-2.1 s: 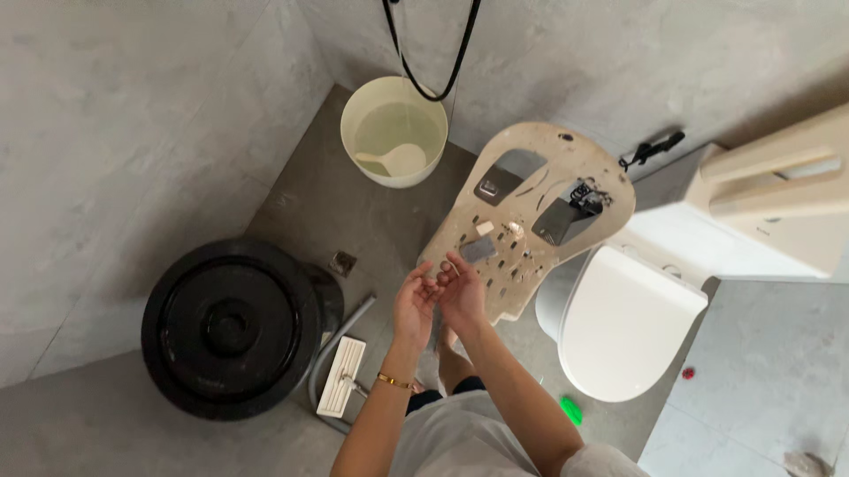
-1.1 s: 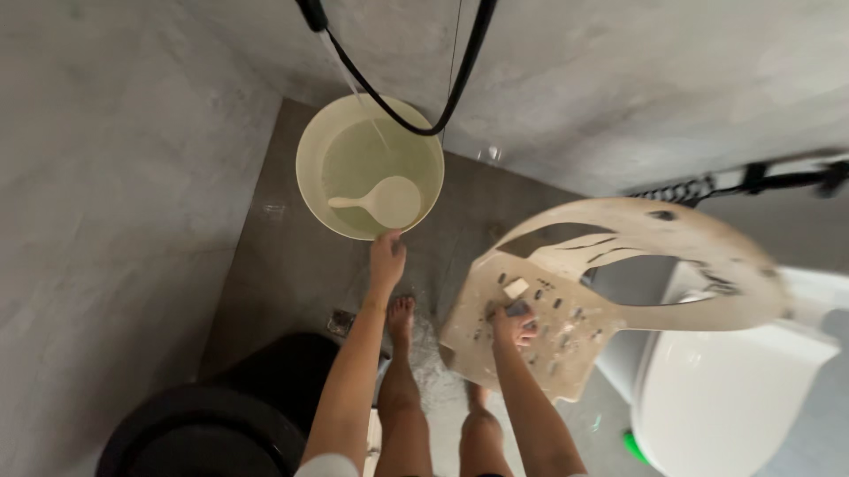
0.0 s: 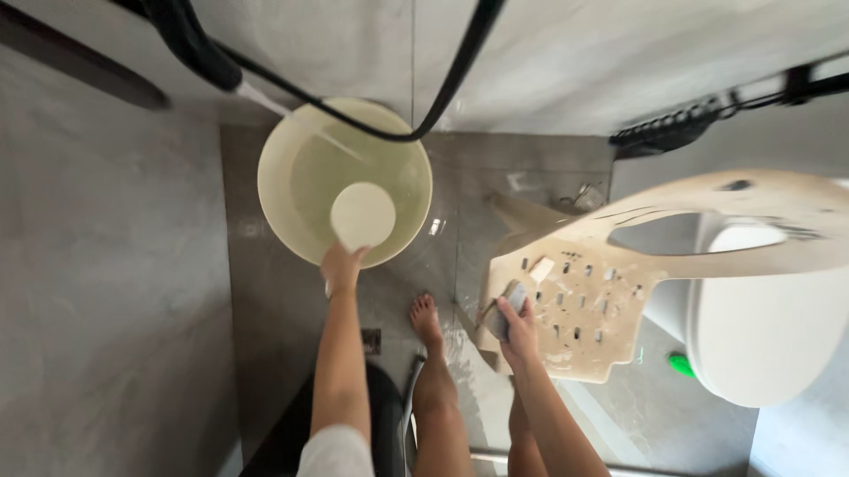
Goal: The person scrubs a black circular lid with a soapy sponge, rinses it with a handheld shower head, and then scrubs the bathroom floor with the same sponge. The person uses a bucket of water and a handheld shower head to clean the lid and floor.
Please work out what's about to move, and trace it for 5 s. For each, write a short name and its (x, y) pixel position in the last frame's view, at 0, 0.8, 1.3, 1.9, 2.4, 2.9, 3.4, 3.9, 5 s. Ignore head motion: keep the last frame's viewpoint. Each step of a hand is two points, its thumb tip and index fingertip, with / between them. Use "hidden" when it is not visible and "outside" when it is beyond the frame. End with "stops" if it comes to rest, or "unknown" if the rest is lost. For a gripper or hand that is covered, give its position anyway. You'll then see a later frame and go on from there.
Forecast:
cream plastic water dipper: (361, 219) (601, 332) (720, 362) (653, 350) (373, 251) (366, 225) (379, 249) (481, 312) (340, 243)
gray scrubbing sponge: (507, 307) (582, 309) (610, 330) (616, 312) (526, 316) (513, 300) (510, 307) (512, 307) (536, 282)
small white soap bar: (541, 269) (541, 269) (541, 269) (541, 269) (541, 269) (541, 269) (541, 269) hidden (517, 287)
left hand: (371, 246)/(350, 243) (560, 378)/(539, 354) (658, 409)/(653, 378) (617, 401)/(582, 371) (376, 298)/(361, 290) (361, 248)/(355, 252) (367, 301)/(353, 285) (456, 369)/(441, 347) (407, 301)/(402, 292)
right hand: (503, 301)/(509, 289) (582, 296)/(570, 284) (631, 308)/(623, 298) (630, 309)/(601, 322) (537, 305)/(512, 294) (528, 292)/(512, 271) (520, 299)/(517, 279) (532, 296)/(513, 290) (532, 272)/(524, 275)

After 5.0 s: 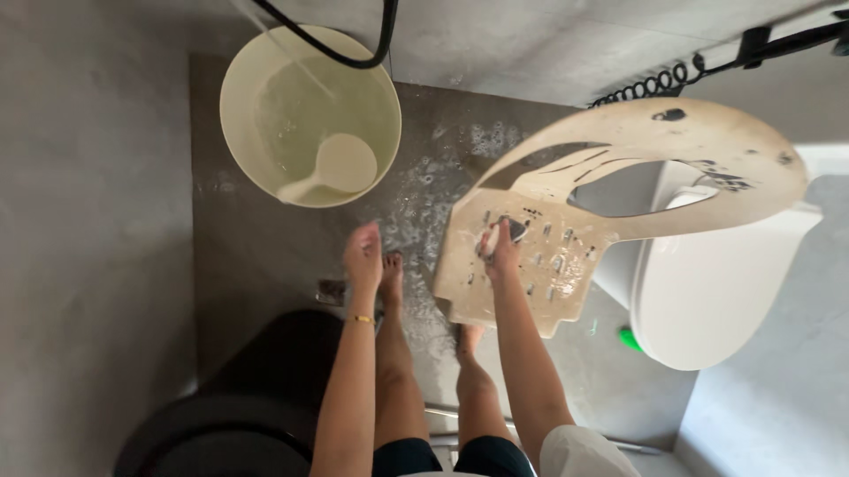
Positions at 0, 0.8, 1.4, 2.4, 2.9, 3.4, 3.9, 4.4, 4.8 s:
gray scrubbing sponge: (508, 232) (496, 307) (393, 376) (472, 340) (536, 235) (524, 243) (419, 375) (423, 389) (417, 338)
black circular lid: (213, 436) (213, 436) (244, 443) outside (374, 330) (417, 319) (436, 314) (446, 313) (442, 307)
small white soap bar: (491, 240) (499, 248) (513, 204) (513, 204) (513, 204) (513, 204) hidden hidden hidden
left hand: (376, 235)/(373, 227) (382, 418)/(382, 408) outside outside outside (385, 441)/(363, 420) (400, 421)/(369, 394) (407, 419)/(380, 393) (409, 407)/(382, 381)
right hand: (506, 221)/(497, 224) (492, 293)/(486, 289) (386, 364)/(365, 368) (481, 331)/(460, 328) (524, 233)/(540, 211) (521, 241)/(512, 222) (430, 393)/(419, 369) (420, 407)/(412, 396) (419, 356)/(412, 344)

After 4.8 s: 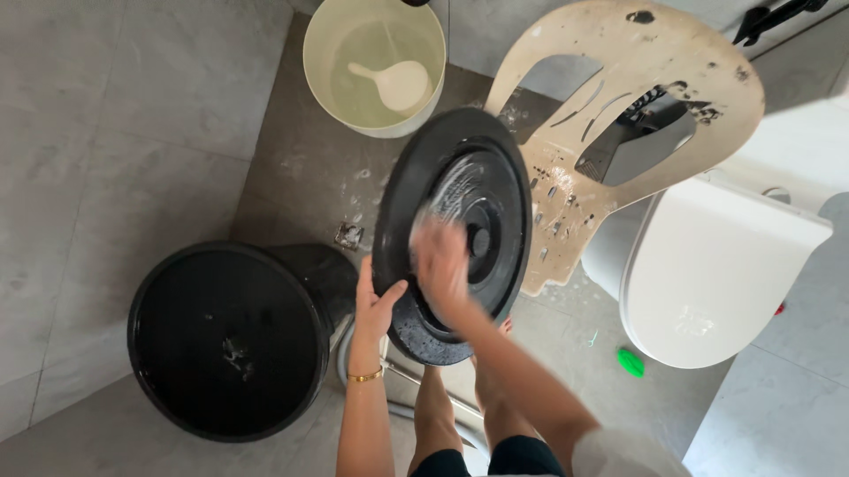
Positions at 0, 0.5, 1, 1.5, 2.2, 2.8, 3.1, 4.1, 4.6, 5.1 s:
gray scrubbing sponge: (427, 228) (458, 184) (471, 157) (524, 117) (505, 233) (585, 198) (604, 186) (515, 219) (525, 199) (643, 229)
black circular lid: (455, 238) (472, 238) (483, 249) (478, 251) (525, 278) (538, 293) (535, 284) (575, 252) (538, 263) (555, 277)
left hand: (405, 283)/(390, 254) (426, 292)/(411, 266) (433, 309)/(420, 283) (428, 333)/(412, 302) (474, 295)/(484, 268) (479, 320)/(480, 306) (476, 322)/(475, 310) (509, 283)/(511, 256) (474, 294)/(477, 275) (481, 323)/(484, 295)
right hand: (425, 245)/(422, 230) (456, 199)/(458, 196) (473, 178)/(459, 155) (527, 108)/(521, 105) (512, 233)/(507, 205) (584, 214)/(581, 193) (586, 206)/(603, 178) (504, 231)/(506, 205) (526, 221)/(525, 197) (663, 214)/(642, 215)

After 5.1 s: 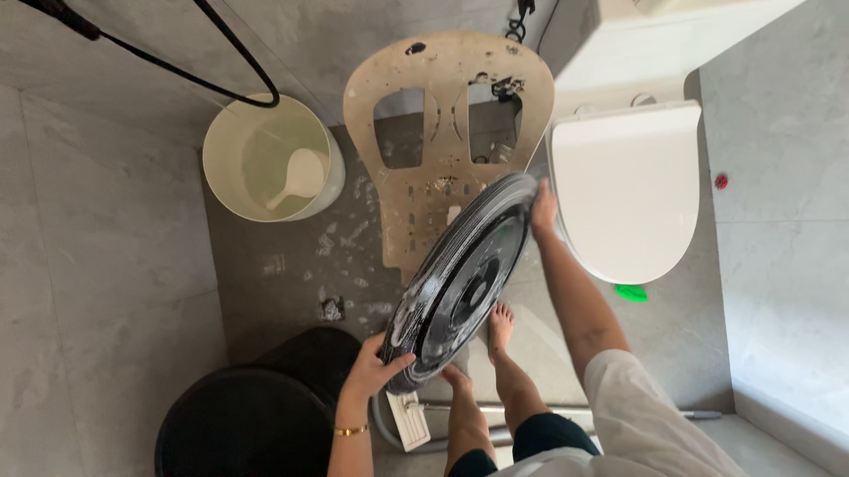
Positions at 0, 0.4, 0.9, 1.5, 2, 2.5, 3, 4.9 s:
gray scrubbing sponge: (539, 192) (471, 187) (484, 164) (477, 181) (469, 182) (387, 239) (471, 283) (357, 301)
black circular lid: (460, 284) (481, 247) (465, 283) (423, 273) (406, 251) (408, 259) (387, 264) (387, 271)
left hand: (414, 356)/(411, 327) (439, 274)/(426, 243) (431, 305)/(416, 279) (374, 328)/(355, 302) (359, 312)/(344, 284) (362, 315)/(351, 289) (342, 317)/(329, 294) (345, 338)/(337, 311)
right hand: (545, 173)/(533, 180) (456, 202)/(461, 193) (484, 169)/(478, 153) (475, 177)/(475, 160) (471, 180)/(475, 174) (394, 249)/(378, 242) (468, 275)/(473, 271) (364, 317)/(353, 288)

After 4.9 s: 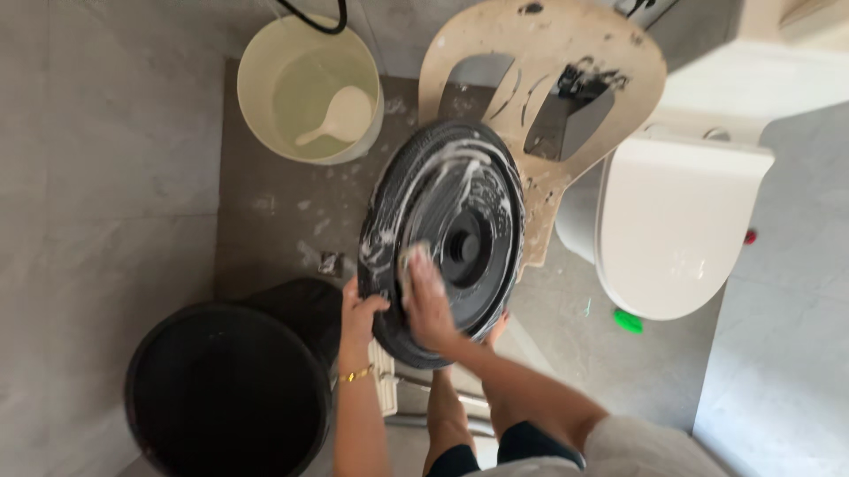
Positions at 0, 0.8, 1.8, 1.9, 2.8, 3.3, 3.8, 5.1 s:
gray scrubbing sponge: (413, 266) (464, 175) (497, 261) (482, 294) (465, 245) (463, 285) (466, 262) (510, 237)
black circular lid: (444, 244) (435, 248) (440, 244) (441, 242) (452, 238) (440, 245) (443, 255) (442, 263)
left hand: (387, 301)/(384, 272) (376, 315)/(376, 282) (375, 304)/(375, 272) (376, 305)/(376, 275) (386, 316)/(392, 298) (375, 322)/(376, 296) (382, 329)/(384, 306) (387, 332)/(387, 313)
right hand: (415, 284)/(413, 253) (464, 172)/(473, 150) (500, 271)/(508, 244) (485, 295)/(497, 272) (462, 244)/(460, 244) (463, 283)/(464, 281) (473, 254)/(477, 252) (515, 235)/(511, 232)

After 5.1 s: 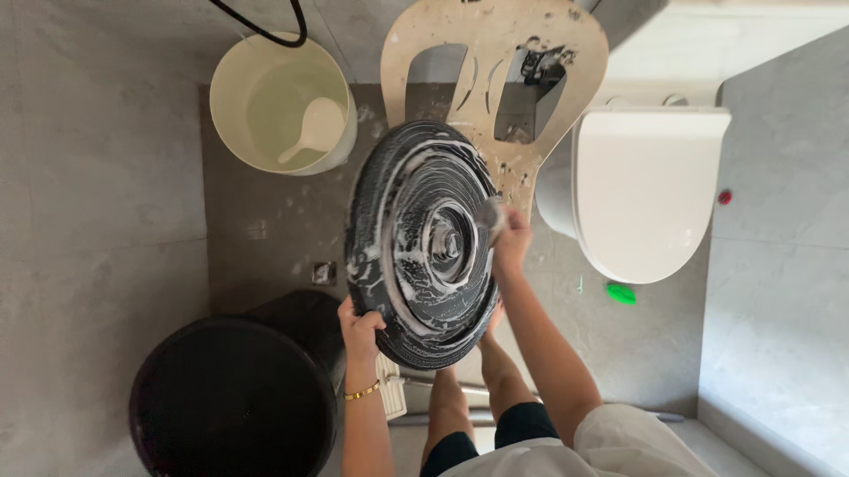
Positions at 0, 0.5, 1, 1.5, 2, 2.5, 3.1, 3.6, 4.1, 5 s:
gray scrubbing sponge: (495, 219) (516, 204) stops
black circular lid: (426, 245) (487, 203) (527, 128) (548, 126) (530, 170) (536, 182) (573, 184) (586, 181) (591, 183) (589, 176)
black handheld sprayer with coiled hose: hidden outside outside outside (690, 205) (714, 237) (702, 209) (729, 188) (698, 201) (626, 250)
left hand: (379, 317)/(377, 298) (459, 245)/(467, 232) (489, 164)/(504, 157) (491, 178)/(501, 164) (490, 192)/(500, 169) (499, 195)/(508, 181) (540, 179)/(541, 157) (568, 164)/(553, 146) (570, 168)/(558, 147) (583, 141)/(562, 128)
right hand: (496, 212)/(491, 209) (614, 108)/(605, 109) outside outside (702, 196)/(686, 195) (718, 227)/(713, 221) (645, 215)/(656, 222) (679, 166)/(687, 200) (646, 183)/(666, 217) (582, 261)/(593, 249)

